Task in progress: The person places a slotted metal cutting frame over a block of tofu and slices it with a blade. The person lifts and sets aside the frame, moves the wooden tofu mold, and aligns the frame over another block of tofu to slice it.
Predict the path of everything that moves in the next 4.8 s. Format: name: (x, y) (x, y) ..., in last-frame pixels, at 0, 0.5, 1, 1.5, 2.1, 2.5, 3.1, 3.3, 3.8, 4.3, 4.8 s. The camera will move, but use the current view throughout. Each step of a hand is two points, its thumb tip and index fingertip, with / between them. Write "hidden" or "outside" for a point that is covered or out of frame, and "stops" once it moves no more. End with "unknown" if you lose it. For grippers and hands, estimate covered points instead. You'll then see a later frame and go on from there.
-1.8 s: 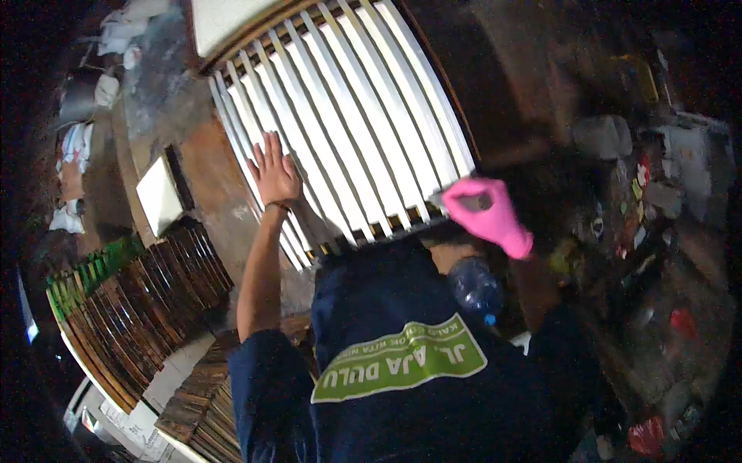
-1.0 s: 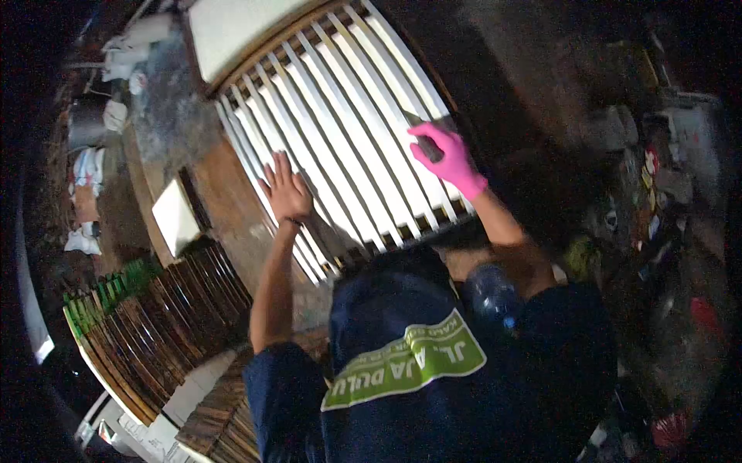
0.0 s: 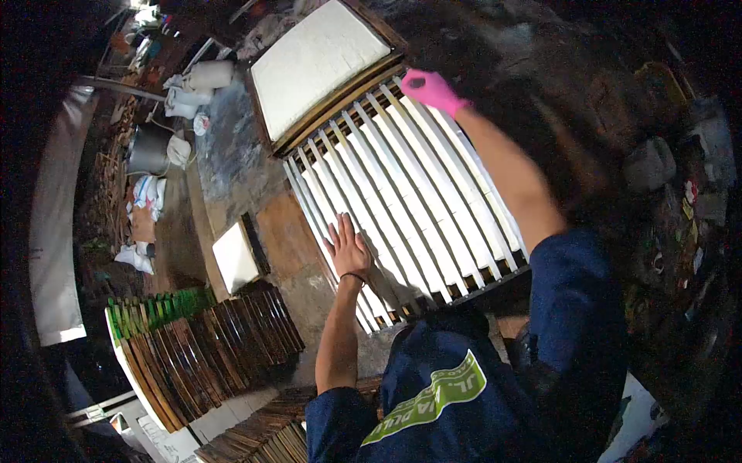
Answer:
slotted metal cutting frame: (400, 203) (408, 200) (408, 208) (398, 206) (437, 156) (606, 144) (713, 252) (649, 233) (552, 264) (522, 256) (489, 272)
small knife: (413, 82) (519, 265) (553, 256) (524, 235) (644, 264) (604, 327) hidden (685, 266) (566, 280) (529, 263) hidden
left hand: (357, 234)/(344, 214) (357, 233)/(346, 213) (340, 271)/(321, 263) (349, 304)/(351, 308) (325, 321)/(337, 323) (404, 316)/(415, 298) (524, 382)/(529, 370) (454, 356)/(458, 342) (371, 343)/(375, 337) (346, 364)/(352, 358) (359, 359)/(362, 353)
right hand: (403, 89)/(404, 87) (511, 272)/(513, 259) (534, 263)/(538, 253) (513, 239)/(520, 232) (634, 279)/(635, 258) (634, 317)/(645, 303) unknown

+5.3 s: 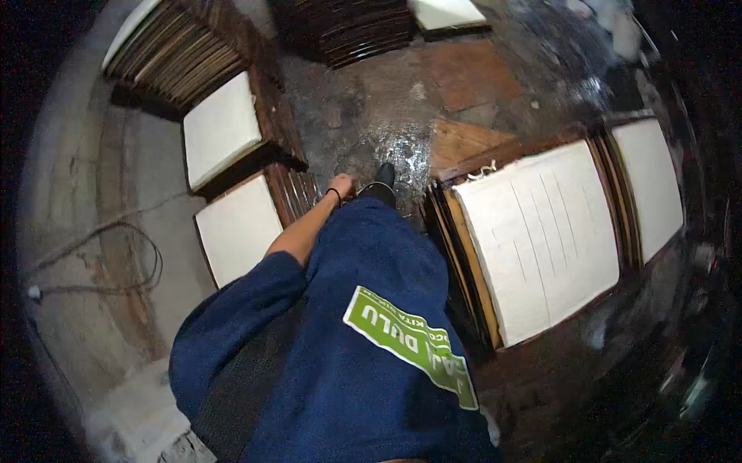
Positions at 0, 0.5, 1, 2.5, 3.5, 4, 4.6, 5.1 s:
small knife: hidden hidden hidden (221, 86) hidden hidden hidden (671, 205)
wooden tray of tofu: (220, 130) (220, 130) (220, 130) (211, 140) (206, 105) (454, 47) (650, 98) (678, 162)
left hand: (356, 179)/(357, 181) (334, 164)/(333, 172) (285, 127)/(288, 129) (238, 165)/(242, 169) (288, 83)/(289, 91) (515, 16)/(515, 21) (652, 62)/(647, 64) (697, 135)/(692, 138)
right hand: (474, 311)/(473, 305) (468, 213)/(465, 212) (407, 102)/(407, 107) (221, 92)/(227, 92) (188, 131)/(197, 139) (285, 53)/(294, 76) (615, 93)/(612, 114) (667, 193)/(659, 199)

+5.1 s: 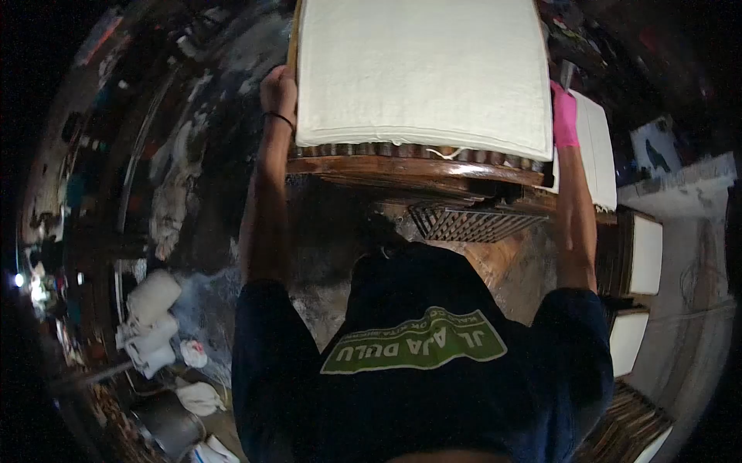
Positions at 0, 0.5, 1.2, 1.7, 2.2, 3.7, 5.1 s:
small knife: (566, 76) (528, 109) (515, 113) (507, 118) (519, 197) (516, 200) (432, 336)
wooden tray of tofu: (423, 69) (416, 97) (415, 104) (419, 108) (413, 105) (413, 100) (424, 95)
left hand: (288, 69)/(295, 75) (315, 94)/(318, 97) (326, 103)/(325, 106) (325, 106)/(327, 109) (316, 170)/(322, 159) (334, 182)/(329, 173) (321, 233)/(320, 226)
right hand: (550, 82)/(543, 85) (517, 111)/(519, 124) (505, 116)/(512, 126) (504, 125)/(508, 130) (509, 200)/(511, 188) (502, 202)/(513, 193) (430, 329)/(425, 329)

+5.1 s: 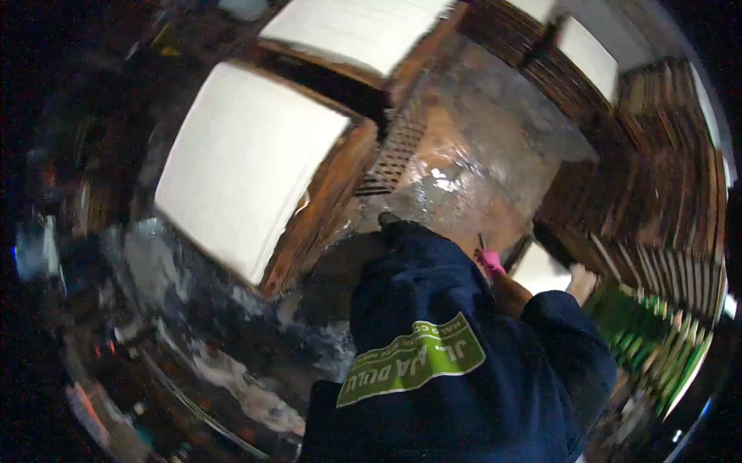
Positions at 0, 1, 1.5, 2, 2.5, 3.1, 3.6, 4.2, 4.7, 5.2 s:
small knife: (482, 247) (574, 187) (588, 78) (565, 37) (559, 27) (595, 16) hidden hidden hidden outside
wooden tray of tofu: (531, 8) (531, 8) (531, 8) outside outside outside outside outside outside (346, 24)
left hand: (336, 306)/(329, 302) (492, 119)/(486, 122) (498, 22)/(495, 26) outside outside outside outside (491, 1)/(487, 5) (357, 35)/(361, 34) (302, 77)/(308, 84)
right hand: (474, 245)/(472, 249) (577, 177)/(569, 182) (584, 71)/(579, 73) (558, 33)/(555, 36) (554, 24)/(552, 26) (557, 1)/(555, 4) (603, 8)/(600, 11) outside outside outside

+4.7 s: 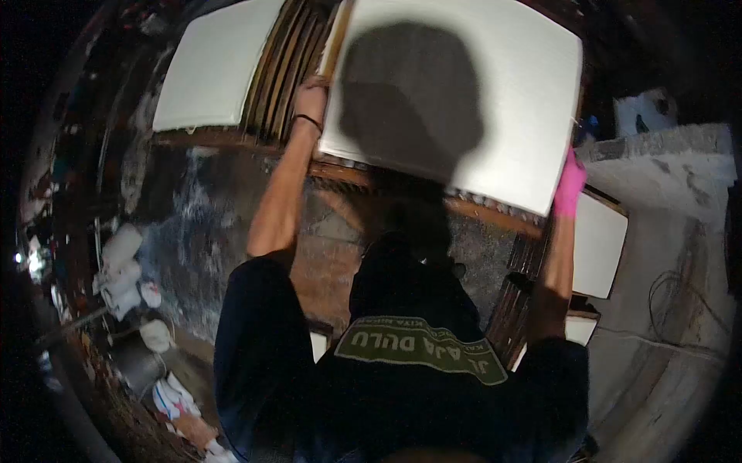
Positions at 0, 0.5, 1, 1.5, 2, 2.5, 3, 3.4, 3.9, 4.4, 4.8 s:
slotted metal cutting frame: (342, 185) (342, 185) (342, 185) (342, 185) (342, 185) (342, 185) (342, 185) (342, 185) (342, 185) (341, 178) (322, 205)
small knife: hidden (524, 97) (521, 101) (531, 125) (498, 176) (493, 177) (479, 180) (482, 180) (516, 301) (504, 279) (490, 257)
wooden tray of tofu: (450, 98) (405, 65) (410, 70) (413, 71) (410, 74) (414, 74) (416, 67) (420, 64) (407, 63) stops
left hand: (318, 82)/(331, 84) (298, 64)/(303, 72) (305, 72)/(305, 74) (292, 93)/(300, 90) (289, 134)/(286, 123) (298, 143)/(281, 127) (268, 125)/(279, 127) (261, 129)/(268, 129) (318, 183)/(310, 177) (336, 177)/(326, 165) (315, 213)/(316, 205)
right hand: (569, 146)/(561, 148) (511, 99)/(511, 110) (509, 102)/(515, 105) (515, 127)/(513, 133) (485, 180)/(491, 172) (481, 179)/(494, 168) (476, 184)/(481, 173) (478, 187)/(485, 172) (501, 292)/(502, 284) (481, 276)/(482, 271) (476, 257)/(481, 249)

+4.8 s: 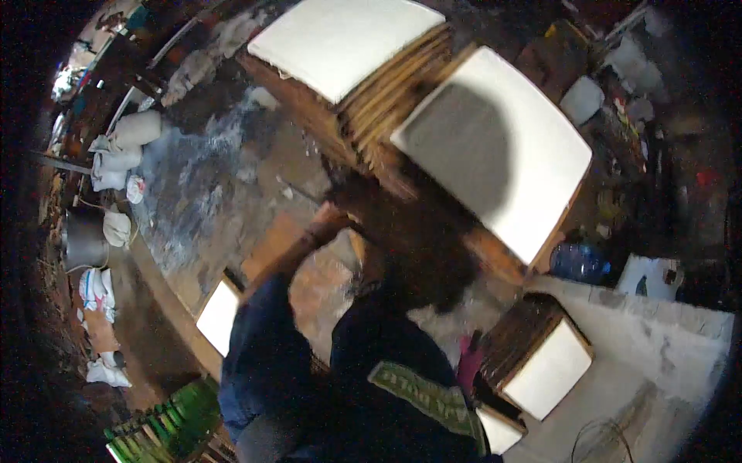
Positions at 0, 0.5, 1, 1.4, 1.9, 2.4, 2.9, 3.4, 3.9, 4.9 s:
slotted metal cutting frame: (342, 216) (374, 301) (410, 295) (371, 131) (354, 49) (359, 54) (359, 55) (353, 55) (358, 57) (351, 52)
small knife: (474, 344) (506, 370) (581, 430) (515, 167) (426, 49) (422, 48) (414, 56) (373, 88) (353, 100) outside
left hand: (347, 225)/(352, 219) (255, 360)/(250, 326) (75, 226)/(39, 190) (187, 165)/(199, 154) (252, 39)/(253, 39) (277, 31)/(277, 33) (271, 40)/(272, 45) (251, 55)/(256, 57) (252, 59)/(254, 60) (302, 17)/(315, 8)
right hand: (463, 339)/(469, 334) (486, 358)/(490, 327) (592, 399)/(587, 393) (593, 194)/(582, 170) (410, 53)/(423, 63) (413, 50)/(428, 60) (404, 56)/(423, 65) (359, 89)/(379, 93) (344, 104)/(363, 105) outside

